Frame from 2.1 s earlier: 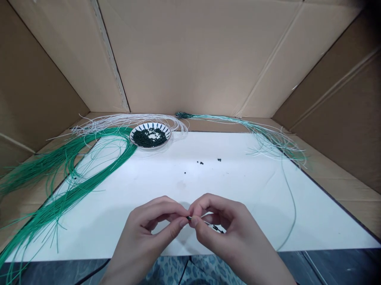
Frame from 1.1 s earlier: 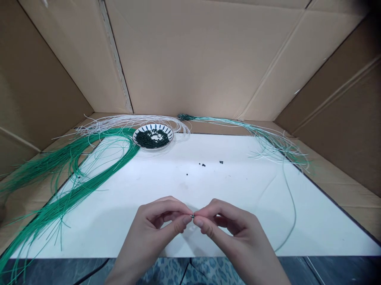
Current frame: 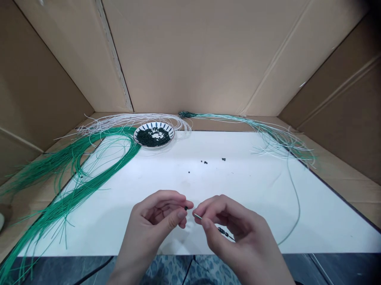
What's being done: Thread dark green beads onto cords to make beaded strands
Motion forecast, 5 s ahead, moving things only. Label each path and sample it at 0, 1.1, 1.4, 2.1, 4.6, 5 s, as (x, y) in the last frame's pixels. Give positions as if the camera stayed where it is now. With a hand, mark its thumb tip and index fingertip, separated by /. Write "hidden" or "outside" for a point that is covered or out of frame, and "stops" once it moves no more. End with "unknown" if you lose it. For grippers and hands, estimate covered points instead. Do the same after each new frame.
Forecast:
white cord with beads: (296, 225) (296, 229) (297, 229) (300, 234) (311, 222) (311, 228)
dark green bead: (186, 208) (191, 216) (192, 218) (193, 221) (180, 213) (181, 215)
left hand: (192, 208)/(184, 201) (200, 214)/(189, 208) (202, 218)/(190, 210) (206, 223)/(189, 213) (185, 214)/(184, 216) (187, 215)/(185, 218)
right hand: (196, 218)/(206, 230) (189, 228)/(206, 236) (191, 228)/(205, 234) (201, 216)/(205, 232) (185, 224)/(191, 224) (185, 225)/(192, 227)

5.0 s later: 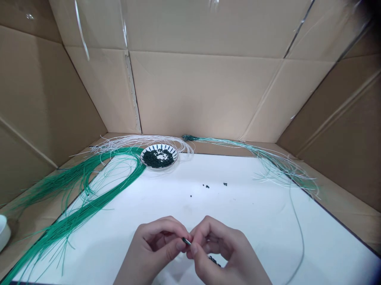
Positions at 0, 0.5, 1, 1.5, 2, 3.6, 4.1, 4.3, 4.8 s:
white cord with beads: (302, 260) (307, 266) (308, 270) (308, 271) (312, 276) (316, 280) outside outside outside
dark green bead: (184, 239) (184, 238) (187, 235) (186, 244) (188, 247) (190, 253) (191, 255) (191, 257) (190, 270)
left hand: (189, 239)/(187, 243) (189, 237)/(190, 241) (193, 236)/(191, 237) (188, 243)/(191, 244) (189, 246)/(192, 246) (194, 253)/(193, 254) (195, 257)/(192, 260) (191, 256)/(191, 262) (188, 264)/(198, 280)
right hand: (188, 251)/(194, 254) (187, 243)/(194, 252) (191, 239)/(190, 244) (195, 247)/(191, 261) (204, 253)/(192, 266) (199, 255)/(193, 272) unknown

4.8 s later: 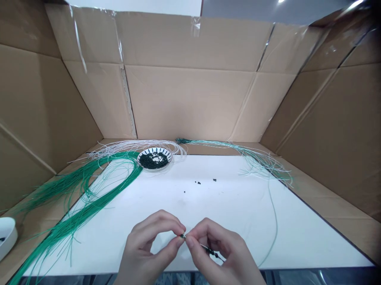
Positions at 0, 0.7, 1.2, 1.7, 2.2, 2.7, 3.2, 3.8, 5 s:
white cord with beads: (274, 241) (273, 240) (277, 233) (311, 228) (340, 224) (342, 224) (346, 231) (347, 234) (276, 220)
dark green bead: (182, 236) (187, 232) (188, 225) hidden hidden hidden hidden hidden hidden
left hand: (181, 235)/(187, 239) (180, 235)/(188, 233) (183, 216)/(185, 230) (195, 207)/(199, 215) (203, 182)/(201, 177) (202, 184)/(201, 180) (202, 189)/(201, 182) (203, 189)/(202, 181) (192, 211)/(193, 219)
right hand: (185, 237)/(189, 251) (181, 231)/(185, 242) (191, 226)/(191, 234) unknown

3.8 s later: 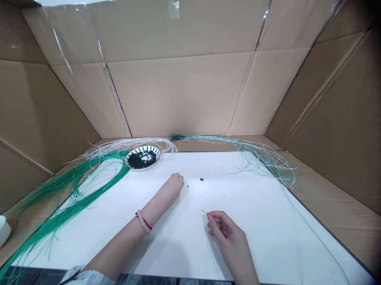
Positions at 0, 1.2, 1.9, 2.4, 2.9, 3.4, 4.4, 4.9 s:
white cord with beads: (333, 255) (220, 241) (181, 230) (186, 225) (182, 215) (146, 247) (135, 244) (140, 234)
dark green bead: hidden (146, 222) (131, 231) (132, 250) (129, 262) (126, 260) (121, 262) (125, 242)
left hand: (188, 189)/(188, 181) (146, 220)/(151, 228) (133, 228)/(133, 239) (132, 249)/(129, 264) (129, 260)/(127, 276) (127, 257)/(122, 275) (124, 257)/(118, 274) (123, 242)/(127, 256)
right hand: (207, 213)/(207, 220) (153, 227)/(152, 236) (136, 230)/(134, 241) (141, 254)/(136, 256) (140, 264)/(131, 265) (136, 263)/(127, 267) (116, 270)/(121, 260) (124, 245)/(127, 249)

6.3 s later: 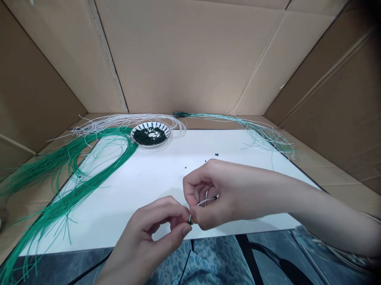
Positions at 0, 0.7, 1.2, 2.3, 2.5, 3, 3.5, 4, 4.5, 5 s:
white cord with beads: (207, 200) (205, 200) (209, 203) (209, 202) (208, 202) (278, 203) (279, 204) (280, 202) (284, 206) (283, 207)
dark green bead: (190, 222) (185, 210) (188, 214) (190, 213) (190, 212) (185, 197) (188, 193) (190, 194) (203, 198) hidden
left hand: (191, 221)/(190, 235) (189, 207)/(189, 221) (190, 212)/(189, 225) (188, 214)/(191, 227) (186, 214)/(192, 224) (186, 197)/(188, 203) (188, 195)/(190, 196) (189, 192)/(190, 199) (182, 192)/(181, 198) (185, 190)/(185, 192)
right hand: (195, 230)/(199, 218) (189, 220)/(195, 223) (198, 221)/(196, 224) (198, 217)/(196, 227) (198, 217)/(198, 227) (185, 196)/(188, 206) (187, 196)/(185, 200) (187, 199)/(190, 200) (199, 201)/(198, 202) (194, 200)/(198, 207)

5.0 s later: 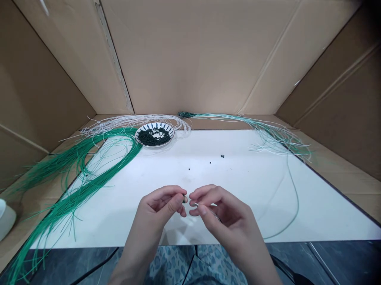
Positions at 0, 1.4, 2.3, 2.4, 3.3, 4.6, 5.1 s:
white cord with beads: (293, 219) (273, 213) (264, 211) (264, 211) (260, 210) stops
dark green bead: (183, 196) (177, 195) (174, 196) (173, 195) (173, 198) (176, 199) (176, 201)
left hand: (185, 194)/(186, 195) (179, 185)/(180, 194) (175, 187)/(174, 198) (172, 186)/(174, 199) (173, 187)/(174, 196) (177, 189)/(175, 199) (178, 189)/(177, 200)
right hand: (194, 204)/(197, 213) (185, 205)/(181, 218) (181, 205)/(176, 222) (180, 205)/(174, 222) (179, 207)/(173, 221) (182, 209)/(179, 226) (182, 210)/(180, 227)

